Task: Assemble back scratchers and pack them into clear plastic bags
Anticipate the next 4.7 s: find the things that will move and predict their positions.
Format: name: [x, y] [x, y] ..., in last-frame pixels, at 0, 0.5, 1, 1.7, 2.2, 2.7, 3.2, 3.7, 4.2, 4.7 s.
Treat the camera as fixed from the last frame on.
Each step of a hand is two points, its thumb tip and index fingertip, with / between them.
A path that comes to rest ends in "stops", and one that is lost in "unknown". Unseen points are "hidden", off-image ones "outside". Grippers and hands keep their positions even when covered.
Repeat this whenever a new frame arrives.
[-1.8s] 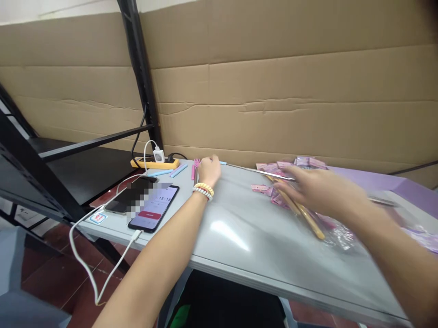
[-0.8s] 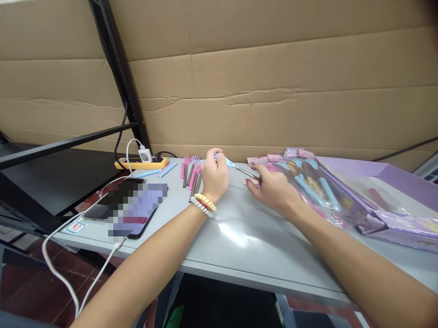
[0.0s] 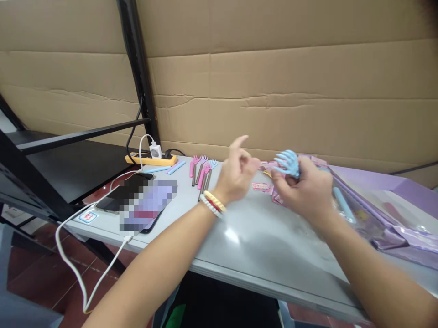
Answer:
blue hand-shaped back scratcher with telescopic metal shaft: [284, 166] [313, 186] [292, 174] [292, 169] [289, 169] [293, 168] [285, 171] [269, 182] [269, 186] [267, 181]
light blue handle grip: [176, 168] hidden hidden [216, 158] [234, 170] [239, 171] [242, 175] [240, 175] [239, 176] [237, 176]
left hand: [253, 159]/[248, 141] [194, 163]/[193, 163] [189, 168]/[180, 165] [210, 162]/[210, 159] [226, 173]/[229, 172] [236, 173]/[236, 172] [243, 176]/[244, 173] [234, 179]/[228, 181] [243, 185]/[236, 190] [244, 181]/[224, 184]
right hand: [277, 171]/[289, 179] [335, 155]/[306, 176] [322, 157]/[296, 171] [324, 159]/[304, 165] [329, 157]/[304, 165] [329, 154]/[312, 165] [306, 169]/[317, 170] [285, 183]/[283, 183] [280, 186]/[281, 187] [279, 183]/[280, 182]

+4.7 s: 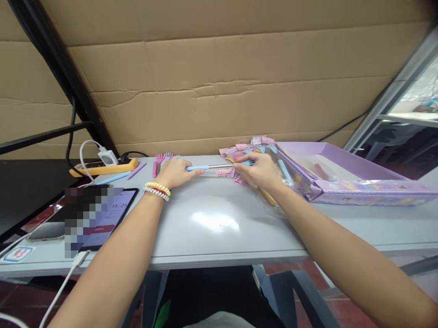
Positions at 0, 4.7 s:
blue hand-shaped back scratcher with telescopic metal shaft: [224, 166] [222, 186]
light blue handle grip: [196, 168] [198, 187]

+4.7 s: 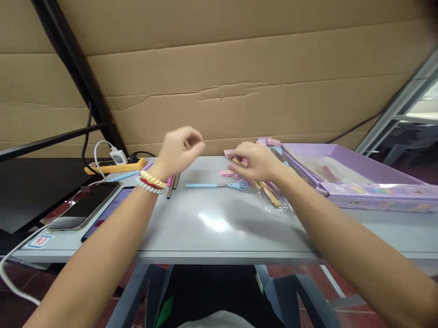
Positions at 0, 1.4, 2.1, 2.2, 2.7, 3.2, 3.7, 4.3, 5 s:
blue hand-shaped back scratcher with telescopic metal shaft: [224, 185] [223, 172] [218, 173] [216, 174] [214, 177] [213, 174] [203, 151] [232, 163] [236, 178]
light blue handle grip: [201, 186] [208, 174] [205, 180] [204, 180] [204, 181] [205, 178] [198, 161] [218, 174] [228, 174]
clear plastic bag: hidden hidden hidden hidden hidden [335, 92] [231, 183] [239, 193] [221, 183]
right hand: [231, 164]/[232, 161] [229, 172]/[229, 172] [294, 144]/[298, 147] [301, 151]/[309, 152] [322, 171]/[327, 174] [312, 131]/[315, 132] [226, 182]/[227, 168] [223, 172]/[224, 186] [233, 190]/[249, 189]

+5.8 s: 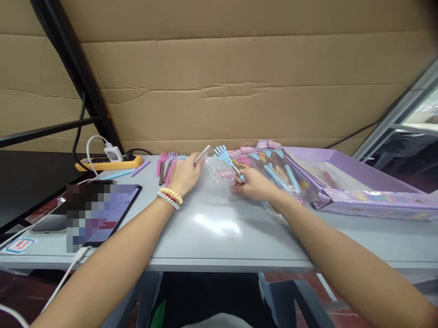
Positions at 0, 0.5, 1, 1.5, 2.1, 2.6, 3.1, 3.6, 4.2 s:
blue hand-shaped back scratcher with telescopic metal shaft: [233, 167] [240, 163] [238, 164] [234, 167] [232, 171] [230, 176] [234, 169] stops
clear plastic bag: [216, 168] [218, 166] [224, 162] [208, 155] [215, 158] [199, 153] [196, 150] [198, 150] [203, 153]
left hand: [202, 159]/[200, 155] [216, 171]/[210, 153] [226, 182]/[226, 167] [221, 180]/[226, 169] [224, 183]/[228, 167] [206, 166]/[207, 155] [202, 152]/[205, 150] [205, 153]/[207, 152] [212, 158]/[207, 141]
right hand: [235, 190]/[241, 185] [236, 183]/[243, 179] [229, 179]/[240, 177] [233, 175]/[233, 173] [231, 179]/[230, 173] [226, 179]/[237, 183] [227, 175]/[232, 180] stops

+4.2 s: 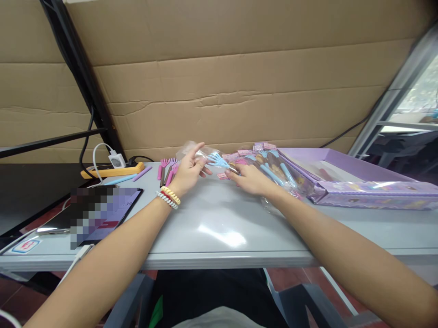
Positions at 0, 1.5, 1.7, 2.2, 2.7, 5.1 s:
blue hand-shaped back scratcher with telescopic metal shaft: [232, 168] [225, 164] [229, 159] [212, 164] [201, 157] [215, 142]
light blue handle grip: hidden hidden hidden hidden [216, 170] [226, 160]
clear plastic bag: [201, 154] [205, 158] [212, 152] [195, 155] [188, 148] [208, 138]
left hand: [208, 157]/[204, 143] [226, 185]/[233, 164] [219, 168]/[217, 160] [213, 155]/[219, 159] [205, 151]/[211, 157] unknown
right hand: [225, 172]/[228, 178] [226, 169]/[224, 168] [230, 165]/[229, 164] [223, 178]/[220, 171] [224, 181]/[220, 170] [227, 172]/[227, 169]

